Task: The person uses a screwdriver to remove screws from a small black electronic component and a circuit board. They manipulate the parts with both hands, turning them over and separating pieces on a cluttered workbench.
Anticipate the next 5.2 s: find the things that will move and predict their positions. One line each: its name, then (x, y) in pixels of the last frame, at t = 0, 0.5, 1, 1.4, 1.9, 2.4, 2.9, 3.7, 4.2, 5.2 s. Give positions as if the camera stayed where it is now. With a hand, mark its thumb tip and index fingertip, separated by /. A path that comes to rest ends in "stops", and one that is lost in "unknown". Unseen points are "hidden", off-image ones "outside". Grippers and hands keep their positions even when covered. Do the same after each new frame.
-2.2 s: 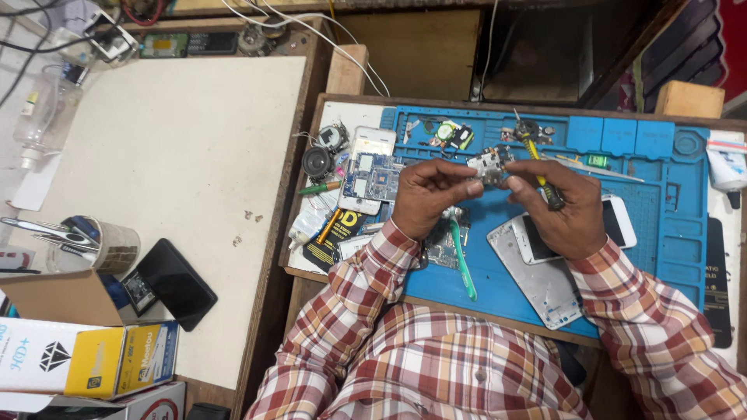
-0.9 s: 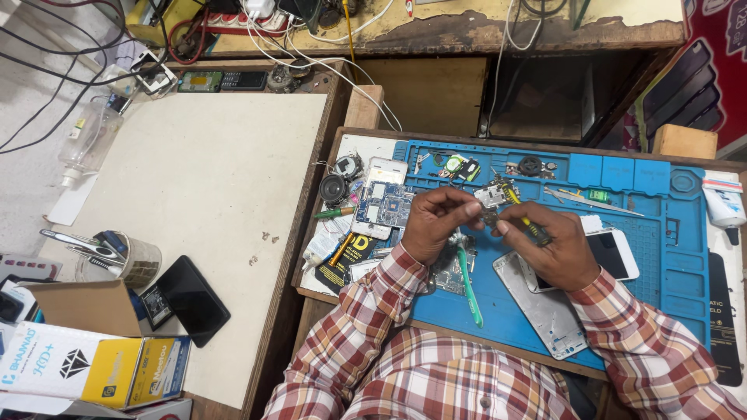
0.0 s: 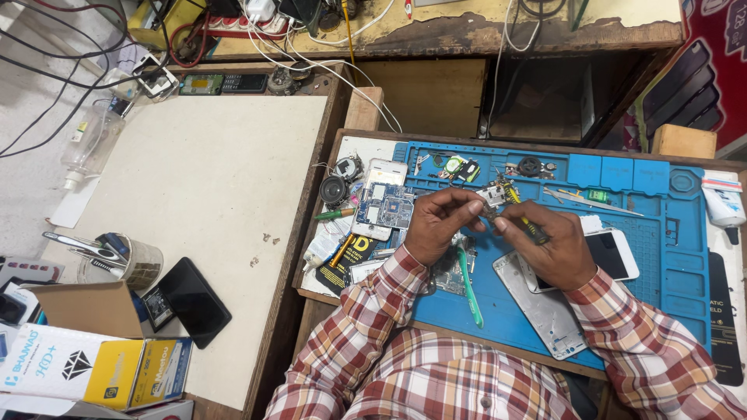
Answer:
yellow and black screwdriver: (522, 213) (523, 210) (540, 209) (531, 214) (528, 215) (521, 220) (521, 221) (530, 213) (530, 210) (534, 196)
small black electronic component: (489, 215) (494, 209) (468, 193) (472, 190) (470, 189) (467, 187) (469, 188) (475, 191) (483, 208) (495, 209)
left hand: (474, 207)/(481, 201) (483, 219)/(487, 209) (463, 197)/(462, 191) (468, 202)/(466, 187) (470, 202)/(465, 188) (466, 197)/(461, 184) (467, 199)/(463, 185) (474, 206)/(470, 178) (484, 222)/(485, 189) (482, 217)/(488, 176)
right hand: (500, 226)/(501, 221) (505, 220)/(501, 218) (542, 206)/(524, 188) (525, 212)/(514, 197) (520, 214)/(510, 200) (513, 221)/(504, 205) (511, 223)/(504, 204) (529, 212)/(513, 203) (543, 198)/(517, 205) (520, 212)/(516, 195)

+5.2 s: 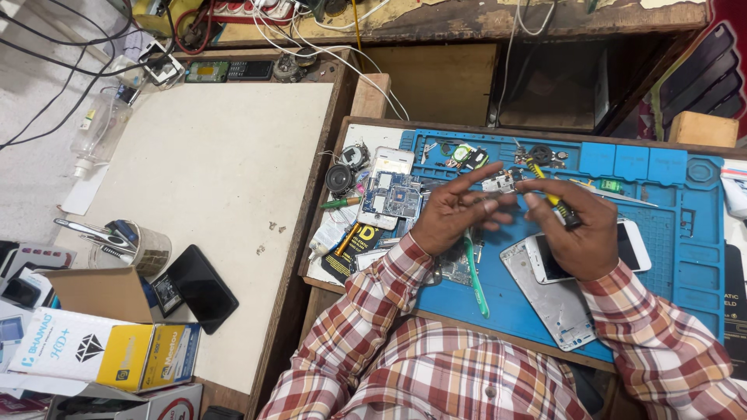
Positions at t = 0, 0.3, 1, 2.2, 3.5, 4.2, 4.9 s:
yellow and black screwdriver: (545, 184) (530, 202) (547, 199) (555, 193) (551, 196) (550, 191) (548, 212)
small black electronic component: (504, 198) (499, 209) (507, 203) (509, 201) (503, 203) (501, 199) (483, 180)
left hand: (490, 206)/(497, 164) (499, 221)/(500, 163) (494, 211)/(500, 199) (489, 203)/(495, 197) (486, 202)/(492, 197) (495, 214)/(500, 186) (481, 193)/(478, 171)
right hand: (530, 201)/(526, 184) (514, 217)/(512, 201) (521, 211)/(525, 199) (527, 205)/(535, 194) (521, 208)/(533, 200) (524, 203)/(536, 192) (542, 206)/(528, 199)

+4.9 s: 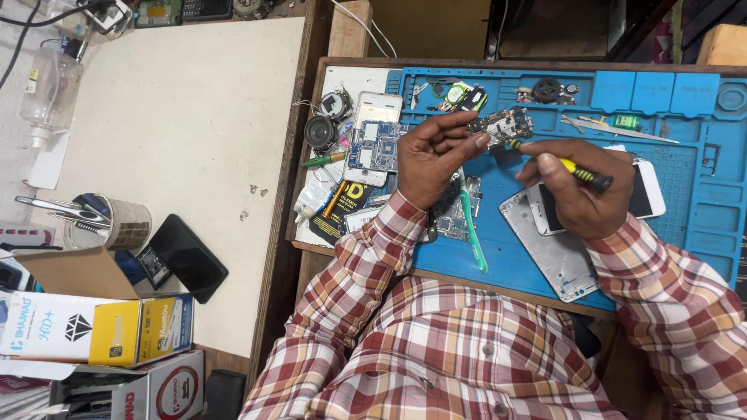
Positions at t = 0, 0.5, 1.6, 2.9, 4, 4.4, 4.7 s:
yellow and black screwdriver: (556, 161) (550, 159) (524, 166) (517, 157) (512, 165) (495, 171) (525, 171)
small black electronic component: (479, 126) (479, 126) (476, 125) (472, 117) (468, 110) (430, 93) (454, 106)
left hand: (477, 141)/(473, 115) (477, 142)/(473, 119) (464, 125)/(472, 111) (458, 120)/(464, 106) (452, 119)/(474, 105) (422, 100)/(441, 87) (450, 119)/(450, 92)
right hand: (548, 155)/(531, 147) (537, 155)/(523, 145) (513, 173)/(503, 151) (505, 169)/(493, 150) (506, 180)/(497, 155) (500, 193)/(492, 174) (514, 180)/(508, 155)

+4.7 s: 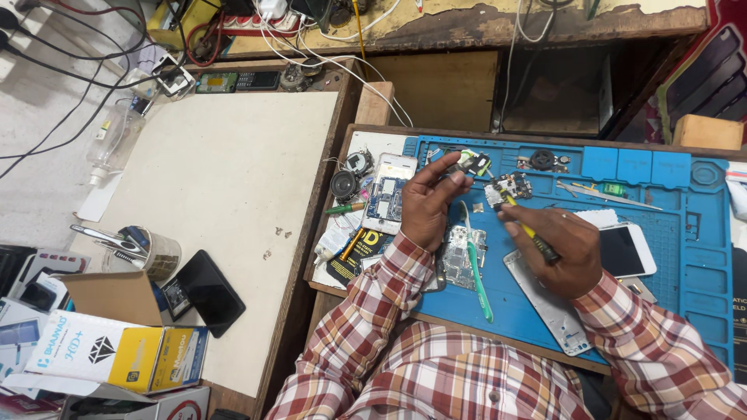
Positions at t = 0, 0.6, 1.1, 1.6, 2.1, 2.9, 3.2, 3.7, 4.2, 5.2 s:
yellow and black screwdriver: (521, 222) (522, 217) (523, 218) (520, 216) (516, 220) (499, 232) (513, 223) (523, 215) (529, 210) (520, 219)
small black electronic component: (462, 168) (473, 173) (474, 177) (476, 180) (484, 181) (472, 171) (472, 172) (469, 173) (471, 173) (482, 183)
left hand: (458, 177)/(458, 157) (473, 188)/(467, 163) (474, 190)/(468, 168) (476, 193)/(473, 174) (478, 193)/(477, 173) (467, 181)/(471, 165) (465, 179)/(469, 161) (473, 187)/(466, 162) (472, 187)/(467, 164) (480, 193)/(477, 177)
right hand: (512, 229)/(506, 208) (513, 223)/(510, 202) (514, 222)/(511, 202) (512, 221)/(507, 201) (508, 227)/(502, 205) (492, 243)/(489, 223) (503, 234)/(501, 214) (516, 224)/(514, 200) (521, 219)/(521, 196) (509, 225)/(510, 206)

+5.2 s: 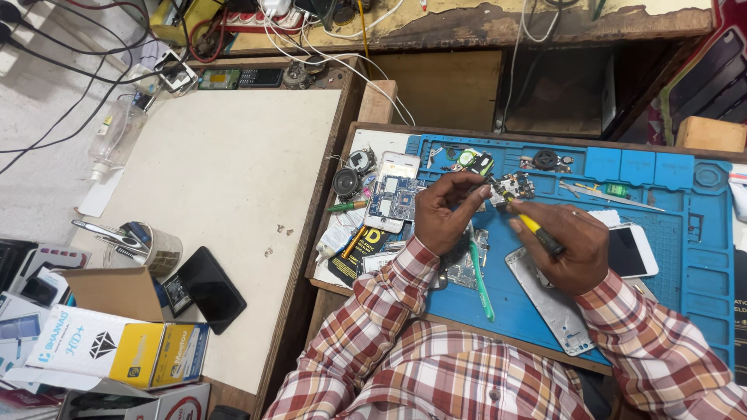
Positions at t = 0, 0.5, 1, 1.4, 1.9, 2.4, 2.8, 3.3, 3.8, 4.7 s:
yellow and black screwdriver: (524, 218) (524, 227) (531, 209) (535, 209) (547, 200) (549, 203) (542, 222) (551, 218) (544, 207) (527, 218)
small black electronic component: (487, 182) (479, 176) (504, 212) (506, 211) (503, 200) (486, 182) (486, 182) (489, 178) (489, 184) (480, 175)
left hand: (484, 192)/(482, 176) (477, 187)/(476, 172) (492, 216)/(496, 206) (495, 213)/(502, 202) (491, 210)/(496, 188) (478, 192)/(478, 176) (477, 190)/(476, 178) (483, 185)/(476, 177) (480, 189)/(479, 183) (471, 184)/(471, 176)
right hand: (514, 225)/(515, 206) (512, 232)/(511, 215) (510, 232)/(517, 210) (513, 229)/(519, 206) (523, 215)/(530, 195) (537, 206)/(534, 190) (526, 217)/(518, 203) (545, 221)/(539, 209) (533, 212)/(532, 192) (517, 220)/(516, 200)

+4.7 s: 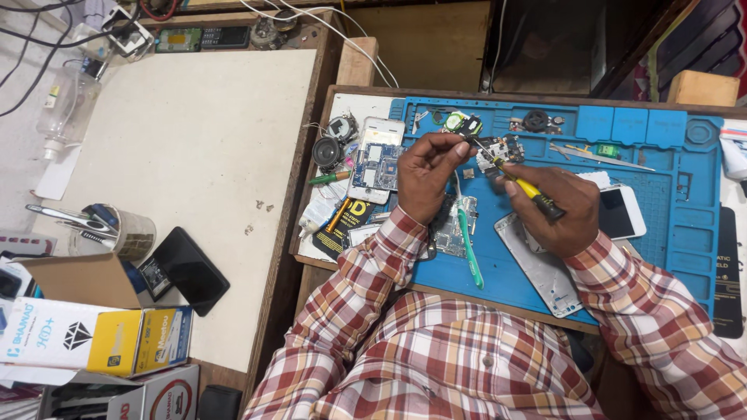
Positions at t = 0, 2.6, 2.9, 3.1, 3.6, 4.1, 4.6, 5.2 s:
yellow and black screwdriver: (521, 183) (513, 189) (522, 184) (532, 175) (533, 173) (549, 156) (535, 164) (513, 176)
small black electronic component: (469, 139) (470, 143) (483, 132) (482, 130) (482, 163) (440, 139) (453, 143) (451, 149)
right hand: (510, 186)/(509, 164) (501, 194)/(498, 179) (514, 189)/(513, 162) (521, 181)/(519, 157) (532, 170)/(513, 166) (559, 147)/(537, 149) (536, 160)/(520, 154) (507, 185)/(499, 165)

